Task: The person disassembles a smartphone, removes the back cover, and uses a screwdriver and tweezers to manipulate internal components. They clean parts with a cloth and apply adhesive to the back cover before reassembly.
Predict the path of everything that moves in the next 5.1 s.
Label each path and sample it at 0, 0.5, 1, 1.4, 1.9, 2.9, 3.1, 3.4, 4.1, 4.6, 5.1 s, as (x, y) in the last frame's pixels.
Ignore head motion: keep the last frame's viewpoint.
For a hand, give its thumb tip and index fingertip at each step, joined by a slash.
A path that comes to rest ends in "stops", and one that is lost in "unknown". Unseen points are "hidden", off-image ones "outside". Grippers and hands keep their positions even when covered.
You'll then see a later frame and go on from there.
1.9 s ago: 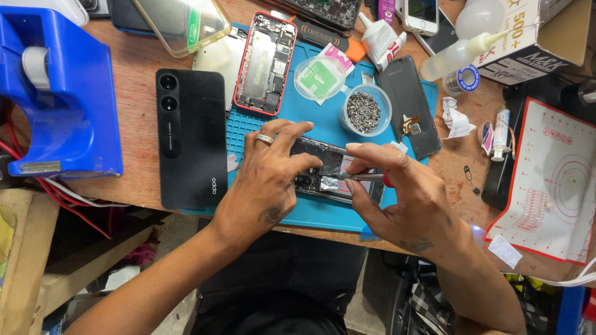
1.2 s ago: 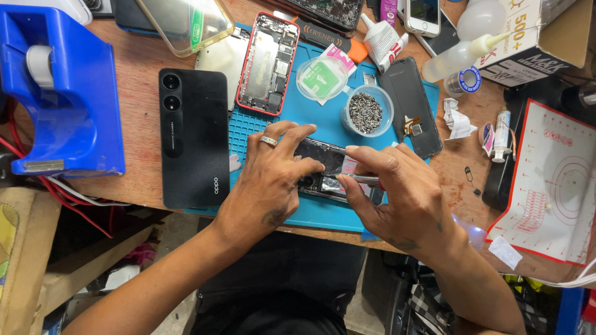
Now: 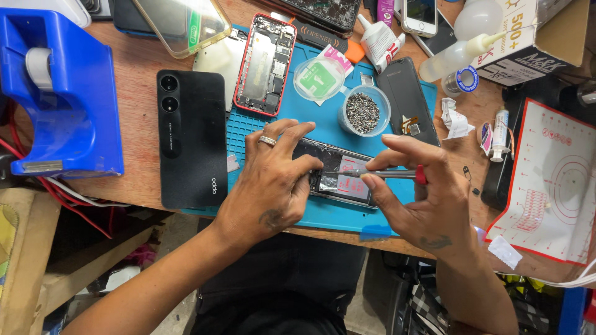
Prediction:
silver precision screwdriver with red cap: (384, 174) (432, 157) (443, 128) (441, 129) (425, 134) (447, 136) (454, 134) (459, 133) (446, 137) stops
left hand: (304, 182)/(317, 169) (321, 161)/(319, 151) (332, 128)/(330, 122) (342, 134)/(337, 126) (329, 128)/(331, 120) (371, 131)/(372, 122) (367, 126)/(367, 117) (364, 120)/(368, 111) (372, 126)/(365, 119) stops
right hand: (367, 177)/(392, 139) (411, 159)/(452, 127) (421, 128)/(466, 101) (423, 129)/(466, 104) (405, 133)/(442, 102) (431, 137)/(477, 109) (438, 134)/(487, 108) (445, 132)/(497, 103) (431, 138)/(479, 112) (432, 137)/(481, 112) (430, 137)/(475, 112)

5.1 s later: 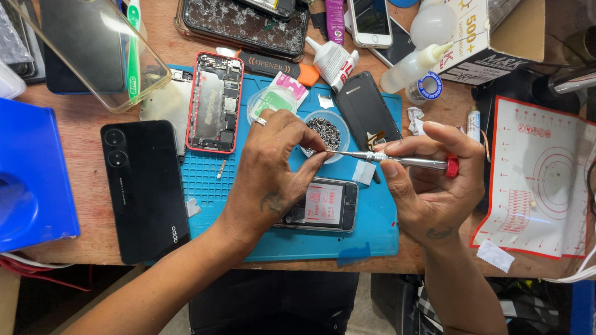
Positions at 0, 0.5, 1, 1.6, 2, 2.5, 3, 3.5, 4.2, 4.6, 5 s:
silver precision screwdriver with red cap: (400, 160) (404, 159) (405, 160) (405, 160) (403, 163) (365, 188) (325, 208) (309, 212) (289, 213) stops
left hand: (329, 157)/(317, 151) (325, 153)/(318, 145) (328, 159)/(328, 151) (326, 162)/(327, 152) (319, 166)/(318, 148) (273, 239)/(279, 208) (283, 250)/(286, 213) stops
right hand: (387, 161)/(428, 133) (391, 159)/(435, 131) (392, 161)/(438, 131) (390, 160)/(438, 130) (390, 161)/(434, 129) (347, 192)/(376, 152) (315, 212)/(327, 179) (301, 220)/(297, 181) (278, 224)/(280, 195) (282, 218)/(274, 202) (278, 223)/(279, 208)

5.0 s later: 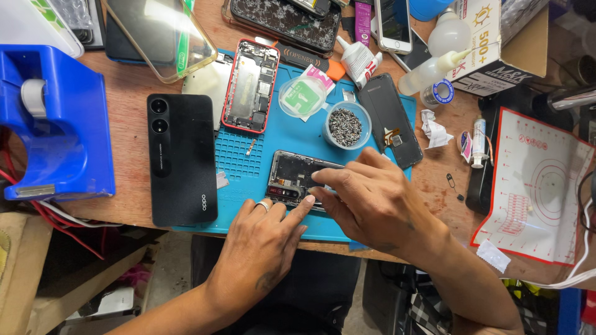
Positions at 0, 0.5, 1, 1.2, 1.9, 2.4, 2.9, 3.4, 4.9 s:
silver precision screwdriver with red cap: (324, 188) (323, 189) (325, 188) (324, 188) (389, 162) (389, 161) (430, 135) (423, 133) (410, 139)
left hand: (304, 226)/(312, 196) (302, 227)/(311, 195) (302, 227)/(310, 195) (303, 227)/(311, 194) (301, 226)/(308, 199) (310, 206)/(312, 182) (321, 190)/(318, 178) (300, 124)/(308, 110) (294, 130)/(300, 117)
right hand: (312, 195)/(317, 178) (313, 202)/(320, 175) (311, 196)/(314, 173) (315, 198)/(317, 171) (372, 167)/(402, 138) (372, 165)/(400, 136) (415, 135)/(456, 117) (409, 132)/(448, 111) (392, 138)/(425, 114)

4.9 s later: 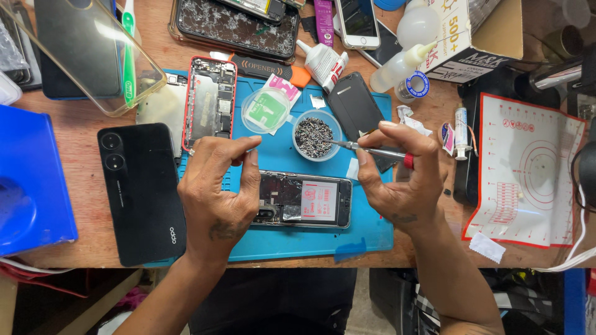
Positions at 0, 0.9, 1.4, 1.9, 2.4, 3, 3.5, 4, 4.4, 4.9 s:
silver precision screwdriver with red cap: (376, 152) (367, 159) (392, 144) (396, 141) (376, 153) (365, 154) (393, 140) (400, 137) (405, 136) (406, 135)
left hand: (253, 154)/(256, 141) (262, 161)/(262, 146) (289, 163)/(289, 149) (315, 139)/(319, 136) (308, 125)/(307, 121) (301, 121)/(302, 118) (311, 146)/(320, 133) (328, 144)/(326, 137) (331, 145)/(331, 138) (333, 146)/(332, 137)
right hand: (360, 150)/(387, 127) (346, 160)/(370, 134) (378, 143)/(412, 117) (385, 141)/(421, 116) (359, 154)/(391, 126) (348, 157)/(374, 129) (381, 140)/(417, 114) (393, 135)/(432, 109) (398, 134)/(436, 107) (399, 136)/(438, 106)

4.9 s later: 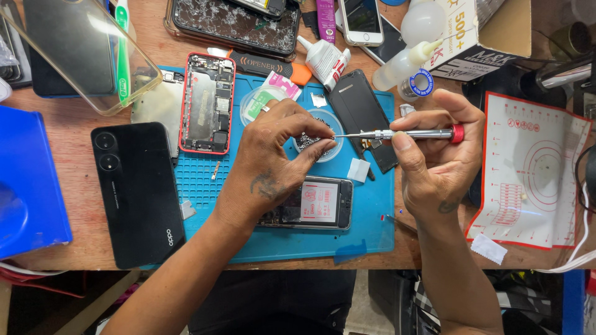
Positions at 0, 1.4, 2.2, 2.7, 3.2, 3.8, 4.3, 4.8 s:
silver precision screwdriver with red cap: (406, 134) (400, 134) (405, 147) (400, 146) (401, 138) (407, 140) (404, 142) (398, 148)
left hand: (332, 146)/(330, 136) (315, 131)/(309, 127) (303, 144)/(325, 136) (323, 145)/(326, 135) (328, 154)/(326, 140) (322, 135)/(321, 132) (327, 140)/(324, 136) (272, 157)/(267, 157)
right hand: (399, 135)/(439, 104) (394, 141)/(432, 112) (397, 146)/(444, 121) (393, 146)/(438, 123) (393, 136)/(435, 113) (399, 139)/(441, 118) (400, 143)/(440, 122) (387, 147)/(429, 126)

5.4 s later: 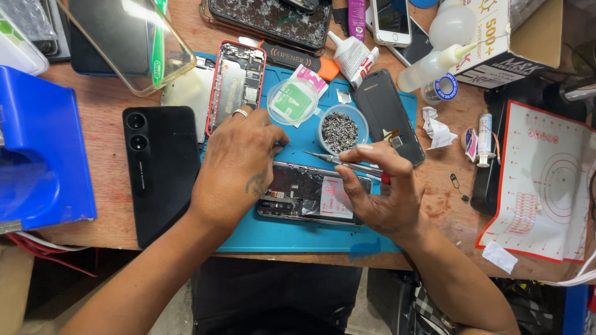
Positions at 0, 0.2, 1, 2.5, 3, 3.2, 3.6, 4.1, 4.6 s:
silver precision screwdriver with red cap: (354, 167) (344, 161) (359, 168) (384, 170) (387, 171) (383, 174) (339, 201) (311, 219) (298, 223)
left hand: (277, 148)/(283, 145) (275, 145)/(279, 144) (304, 155)/(299, 143) (315, 162)/(319, 150) (303, 155)/(312, 136) (284, 112)/(292, 91) (242, 194)/(240, 178) (244, 234)/(240, 199) (242, 234)/(241, 196)
right hand: (339, 171)/(365, 148) (331, 164)/(354, 147) (348, 172)/(382, 157) (375, 176)/(420, 150) (379, 176)/(424, 149) (372, 180)/(419, 147) (329, 209)/(347, 176) (299, 225)/(300, 196) (287, 230)/(281, 202)

